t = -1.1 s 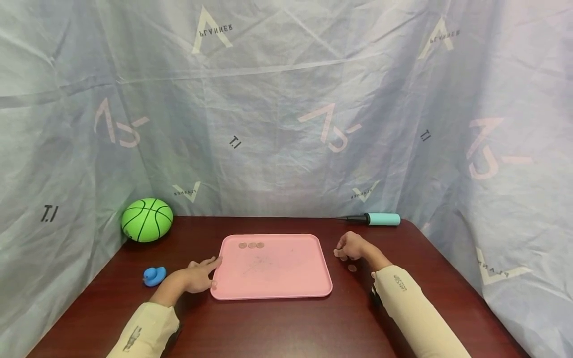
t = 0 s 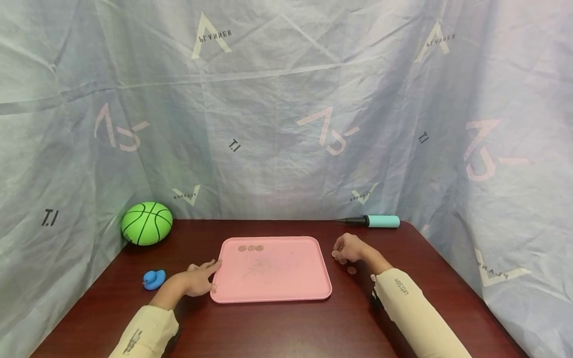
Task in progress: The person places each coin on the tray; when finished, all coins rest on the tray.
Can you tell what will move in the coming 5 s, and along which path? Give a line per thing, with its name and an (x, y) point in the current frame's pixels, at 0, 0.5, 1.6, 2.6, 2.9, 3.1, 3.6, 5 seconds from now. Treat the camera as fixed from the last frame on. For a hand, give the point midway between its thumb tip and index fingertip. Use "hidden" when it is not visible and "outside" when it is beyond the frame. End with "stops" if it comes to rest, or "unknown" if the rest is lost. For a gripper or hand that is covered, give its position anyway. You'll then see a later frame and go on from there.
silver coin: (335, 254) (327, 248) (301, 252) (289, 253) (288, 253) (287, 253) (278, 250) (268, 248)
right hand: (337, 254) (329, 249) (304, 253) (293, 256) (291, 255) (290, 254) (281, 252) (271, 248)

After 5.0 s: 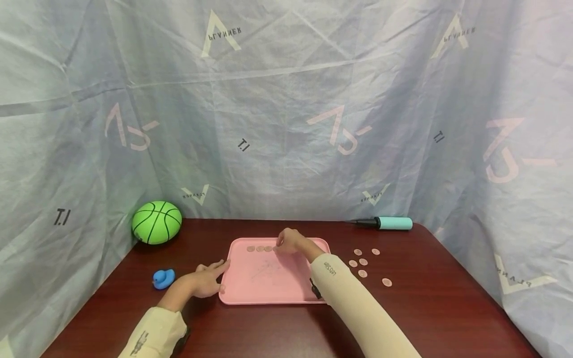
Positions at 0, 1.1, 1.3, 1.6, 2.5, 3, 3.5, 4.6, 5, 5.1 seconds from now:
right hand: (279, 249) (291, 247) (299, 246) (310, 251) (334, 254) (352, 259) (355, 264) stops

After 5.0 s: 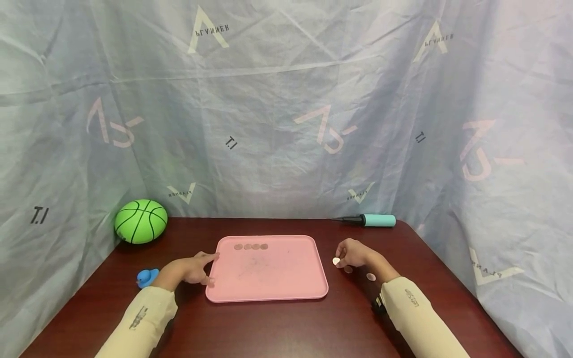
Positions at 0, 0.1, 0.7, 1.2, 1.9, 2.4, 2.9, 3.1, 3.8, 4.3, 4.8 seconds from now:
silver coin: (337, 261) (336, 261) (337, 262) (335, 260) (323, 252) (310, 250) (301, 252) (298, 252) (289, 250) (283, 250) (274, 245)
right hand: (340, 263) (340, 263) (340, 265) (337, 263) (325, 253) (311, 251) (304, 251) (301, 252) (292, 251) (286, 250) (277, 247)

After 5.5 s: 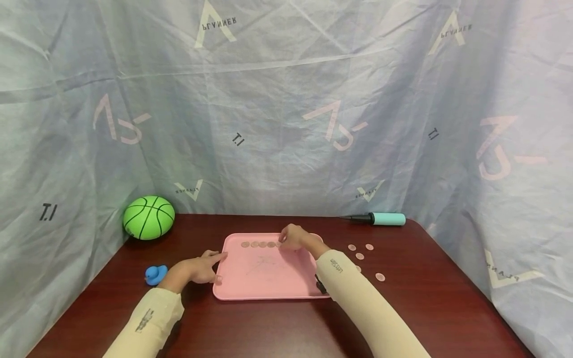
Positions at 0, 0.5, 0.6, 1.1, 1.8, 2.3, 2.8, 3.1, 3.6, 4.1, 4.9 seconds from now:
silver coin: (358, 268) (358, 268) (358, 268) (358, 268) (358, 268) (358, 268) (357, 271) (358, 272) (358, 271) (356, 272) (322, 258)
right hand: (283, 246) (298, 241) (304, 240) (329, 245) (354, 263) (359, 271) (360, 273) (360, 274) (360, 272) (361, 276) (324, 260)

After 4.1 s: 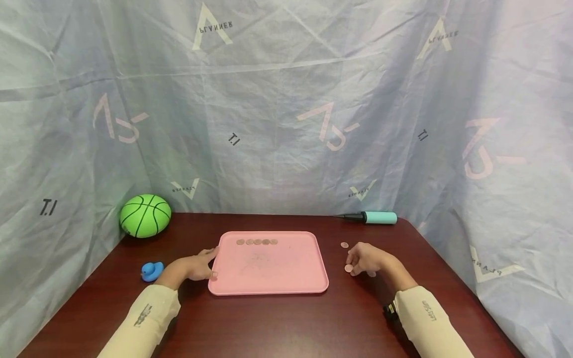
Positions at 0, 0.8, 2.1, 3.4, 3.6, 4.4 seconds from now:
silver coin: (348, 267) (316, 255) (274, 253) (245, 253) (243, 252) (239, 250)
right hand: (353, 271) (318, 257) (278, 254) (248, 254) (246, 254) (243, 252)

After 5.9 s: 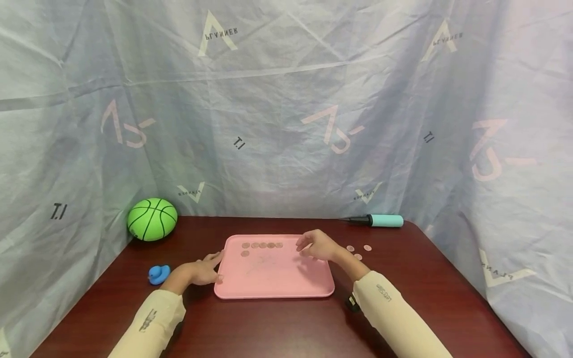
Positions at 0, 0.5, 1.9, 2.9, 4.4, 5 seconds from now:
silver coin: (358, 257) hidden (359, 256) (360, 257) (330, 252) (302, 254)
right hand: (302, 250) (320, 250) (360, 255) (364, 260) (333, 254) (306, 256)

